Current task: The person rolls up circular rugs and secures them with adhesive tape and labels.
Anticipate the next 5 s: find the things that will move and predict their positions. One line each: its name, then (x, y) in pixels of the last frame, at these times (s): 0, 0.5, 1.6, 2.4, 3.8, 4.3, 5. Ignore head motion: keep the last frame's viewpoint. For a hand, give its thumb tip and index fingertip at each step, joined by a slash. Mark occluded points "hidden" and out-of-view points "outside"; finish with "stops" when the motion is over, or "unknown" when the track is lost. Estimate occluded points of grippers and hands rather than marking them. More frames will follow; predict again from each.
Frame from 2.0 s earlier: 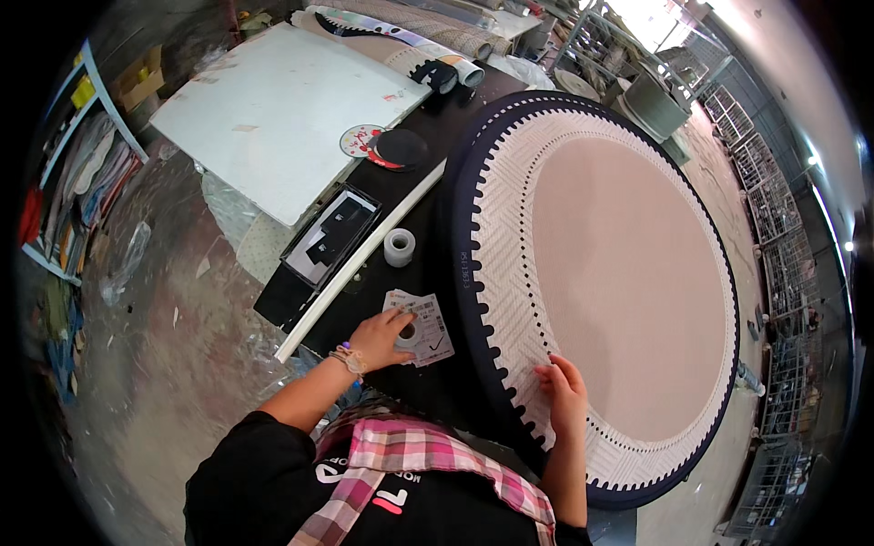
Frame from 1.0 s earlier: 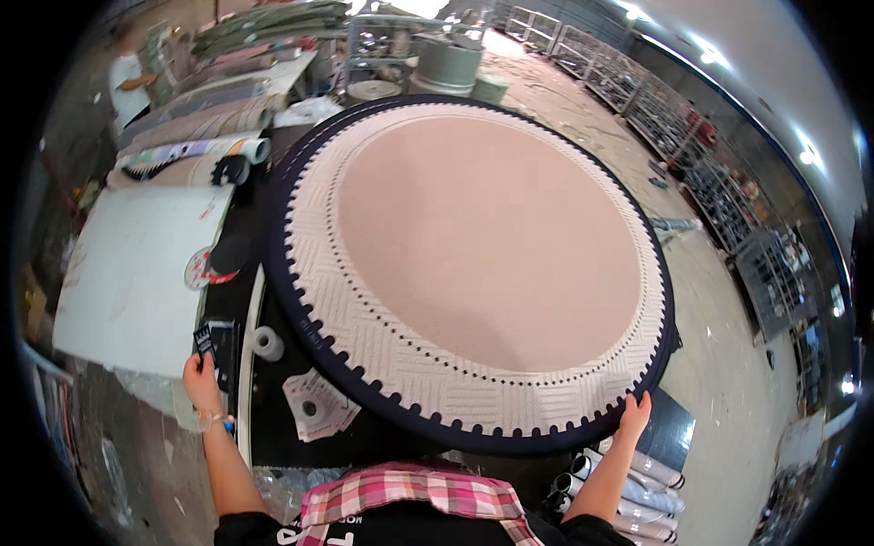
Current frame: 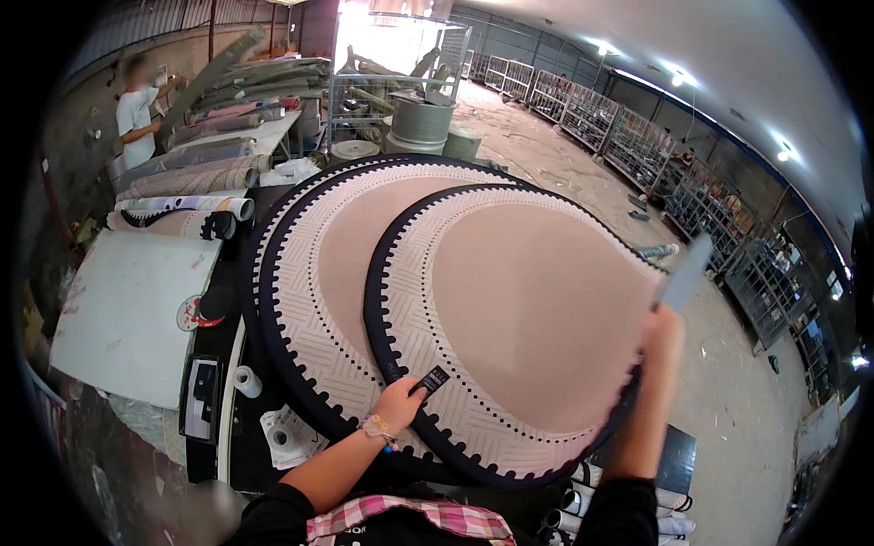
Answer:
round pink rug with navy border: (533, 321) (413, 286) (499, 309) (453, 319) (437, 302) (434, 288) (474, 271)
small black tag: (430, 382) hidden (289, 329) (399, 259) (392, 250) stops
left hand: (424, 391)/(420, 390) (255, 343)/(280, 334) (285, 332)/(288, 339) (403, 323)/(398, 293) (401, 376)/(382, 366) (403, 369)/(375, 357) (409, 355)/(407, 328)
right hand: (650, 314)/(649, 322) (407, 493)/(402, 469) (603, 443)/(616, 429) (487, 495)/(489, 480) (487, 397)/(503, 390) (491, 397)/(509, 379) (471, 369)/(490, 342)

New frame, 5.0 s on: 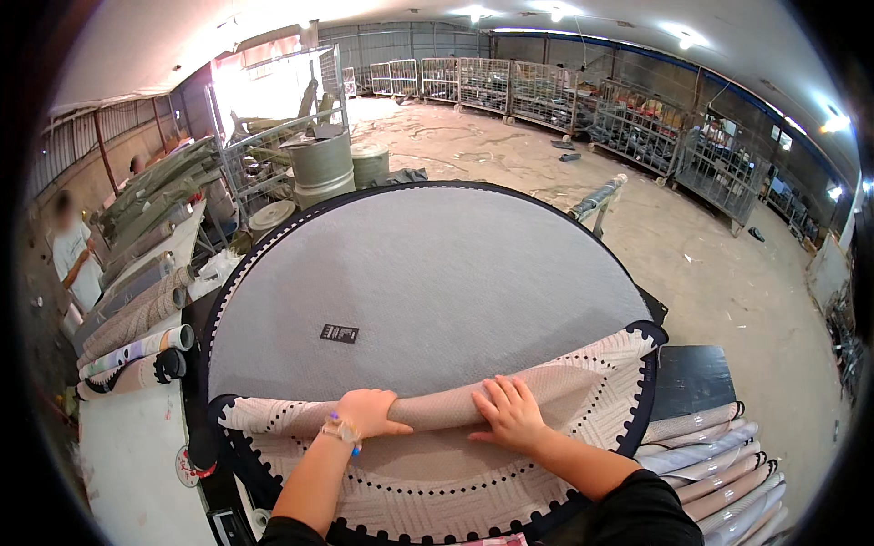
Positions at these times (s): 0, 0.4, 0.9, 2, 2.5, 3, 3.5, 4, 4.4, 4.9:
round pink rug with navy border: (430, 314) (421, 301) (414, 296) (400, 274) (398, 369) (389, 451) (375, 410) (378, 406) (381, 401) (390, 406)
left hand: (403, 438)/(388, 408) (403, 402)/(387, 367) (399, 357)/(383, 333) (377, 291)/(379, 260) (396, 400)/(393, 395) (432, 509)/(421, 486) outside/(303, 544) outside/(323, 538) (329, 523)/(316, 518) outside/(264, 545)
right hand: (474, 425)/(480, 391) (457, 387)/(464, 350) (438, 352)/(444, 308) (418, 290)/(408, 254) (454, 382)/(446, 373) (486, 506)/(486, 472) (437, 384)/(457, 383) (445, 381)/(460, 377) (449, 380)/(460, 374) (458, 381)/(465, 379)

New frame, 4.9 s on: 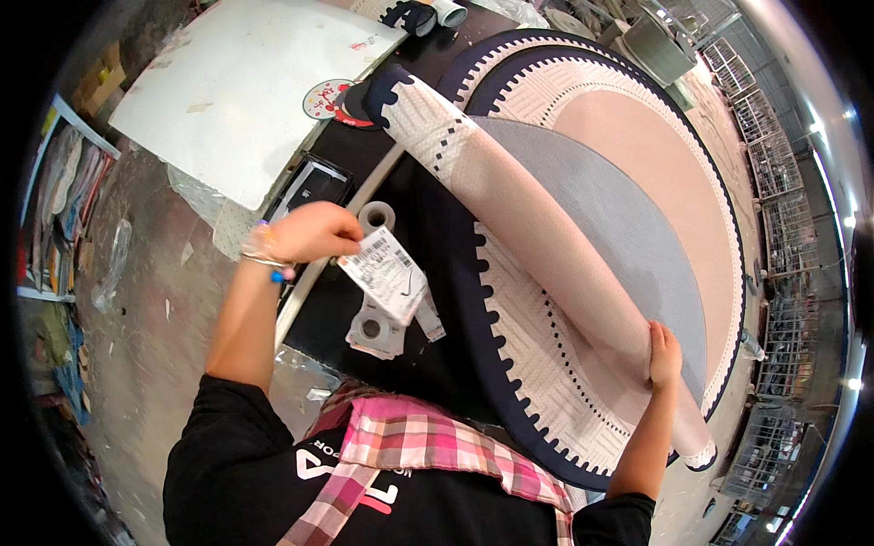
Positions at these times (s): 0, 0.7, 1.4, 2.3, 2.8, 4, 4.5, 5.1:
round pink rug with navy border: (567, 259) (542, 272) (524, 283) (627, 275) (659, 239) (538, 312) (590, 376) (590, 376)
white shipping label with check mark: (384, 274) (456, 51) (435, 109) hidden hidden hidden hidden hidden
roll of clear tape: (371, 329) (371, 329) (371, 329) hidden hidden (375, 335) (661, 340) (648, 337)
left hand: (355, 252)/(354, 245) (409, 77)/(409, 77) (373, 120)/(370, 121) (608, 312)/(649, 275) (630, 240)/(668, 214) (371, 352)/(366, 311) (643, 344)/(671, 306) (656, 325)/(657, 310)
right hand: (656, 326)/(649, 325) (653, 348)/(644, 354) (647, 367)/(646, 361) (674, 284)/(668, 292) (677, 236)/(669, 246) (613, 324)/(603, 327) (626, 354)/(678, 316) (637, 334)/(669, 311)

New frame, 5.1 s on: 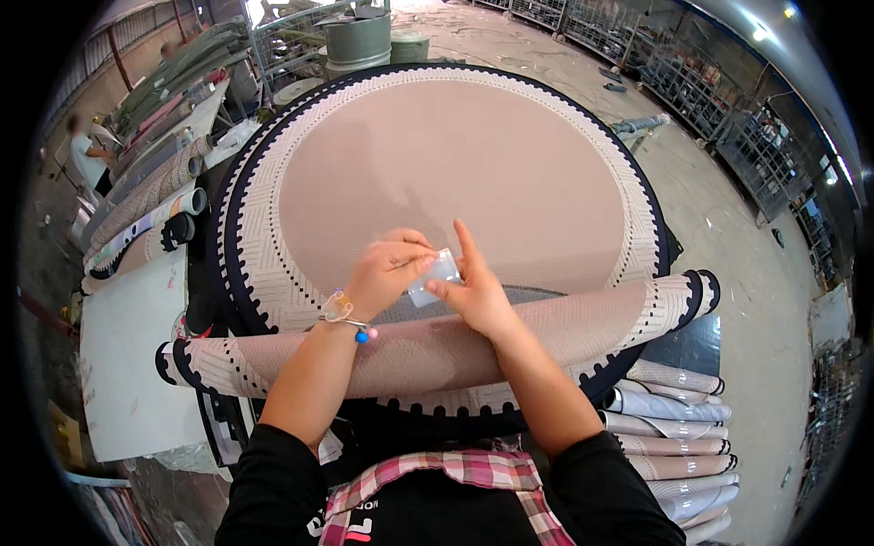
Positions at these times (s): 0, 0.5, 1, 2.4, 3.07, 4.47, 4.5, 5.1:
round pink rug with navy border: (437, 351) (454, 358) (434, 299) (439, 318) (412, 222) (287, 262) (270, 239) (124, 287)
roll of clear tape: (434, 277) (490, 430) (468, 320) (458, 394) (418, 293) (617, 305) (596, 296) (247, 412)
left hand: (431, 261)/(426, 248) (431, 323)/(408, 331) (427, 298)/(413, 283) (447, 327)/(449, 301) (401, 221)/(390, 183) (253, 341)/(252, 313) (201, 323)/(200, 295) (303, 426)/(241, 407)
right hand: (428, 285)/(456, 229) (481, 430)/(487, 384) (457, 309)/(481, 262) (464, 363)/(459, 355) (415, 269)/(422, 271) (646, 269)/(639, 260) (628, 270)/(621, 259) (245, 365)/(239, 356)

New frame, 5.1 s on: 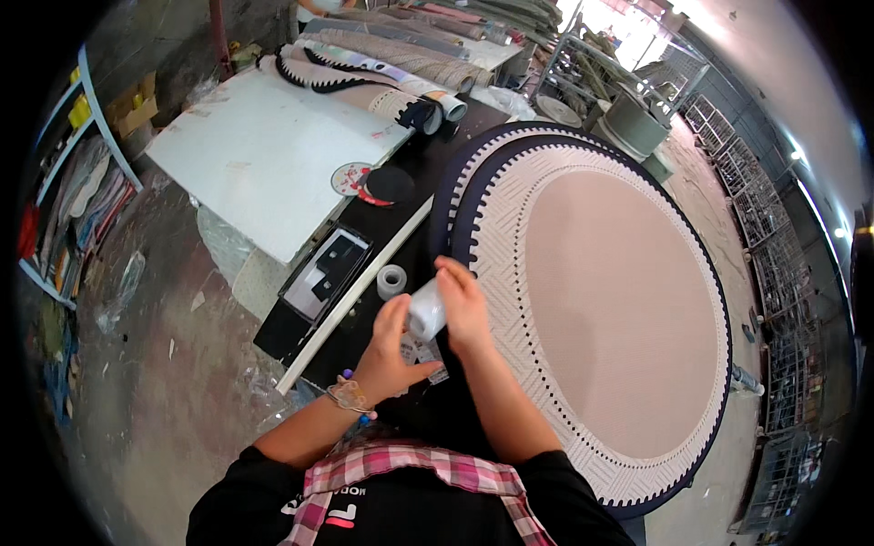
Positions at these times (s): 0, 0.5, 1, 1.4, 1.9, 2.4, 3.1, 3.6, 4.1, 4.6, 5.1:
round pink rug with navy border: (608, 314) (608, 314) (607, 311) (622, 318) (646, 313) (641, 364) (588, 314) (586, 330) (644, 345) (630, 350) (671, 346)
small black tag: hidden hidden hidden (326, 264) (321, 210) (474, 278) (441, 267) (453, 255) (444, 284) (446, 285) (492, 262)
roll of clear tape: (426, 311) (387, 367) stops
left hand: (432, 359)/(407, 297) (389, 382)/(396, 358) (312, 291)/(313, 272) (303, 274)/(298, 273) (300, 216)/(295, 219) (428, 271)/(429, 270) (425, 274)/(424, 282) (432, 272)/(407, 290) (427, 288)/(412, 304) (422, 282)/(414, 294) (452, 257)/(437, 258)
right hand: (443, 274)/(437, 261) (566, 415)/(569, 407) (607, 491)/(626, 493) (646, 514)/(651, 516) (724, 472)/(722, 462) (720, 476)/(718, 479) (577, 514)/(598, 497) outside/(592, 544) (659, 503)/(671, 497) (720, 468)/(718, 463) (675, 487)/(689, 486)

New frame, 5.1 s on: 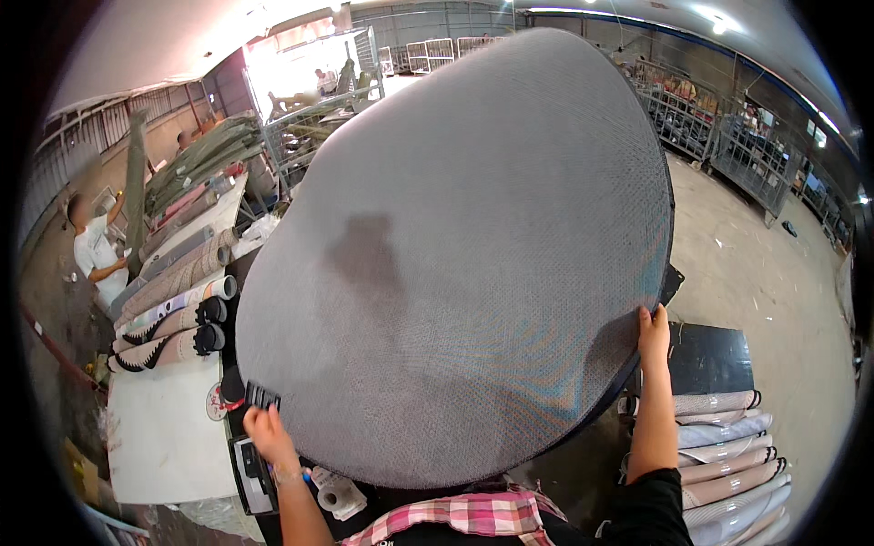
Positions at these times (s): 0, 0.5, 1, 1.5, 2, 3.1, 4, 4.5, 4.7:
round pink rug with navy border: (464, 273) (422, 309) (403, 306) (409, 307) (417, 308) (418, 285) (414, 269) (412, 256) (417, 251)
small black tag: (262, 399) (419, 270) (419, 270) (419, 270) (419, 270) (419, 270) (419, 270) hidden hidden
left hand: (271, 407)/(269, 416) (390, 390)/(381, 355) (333, 444)/(319, 437) (378, 441)/(361, 421) (389, 431)/(364, 422) (391, 376)/(372, 362) (379, 335)/(371, 310) (369, 296)/(367, 272) (384, 284)/(381, 247)
right hand: (640, 318)/(652, 300) (485, 484)/(472, 450) (495, 420)/(516, 408) (492, 424)/(493, 399) (514, 404)/(532, 387) (472, 379)/(474, 338) (444, 326)/(443, 288) (416, 297)/(417, 255) (421, 267)/(427, 246)

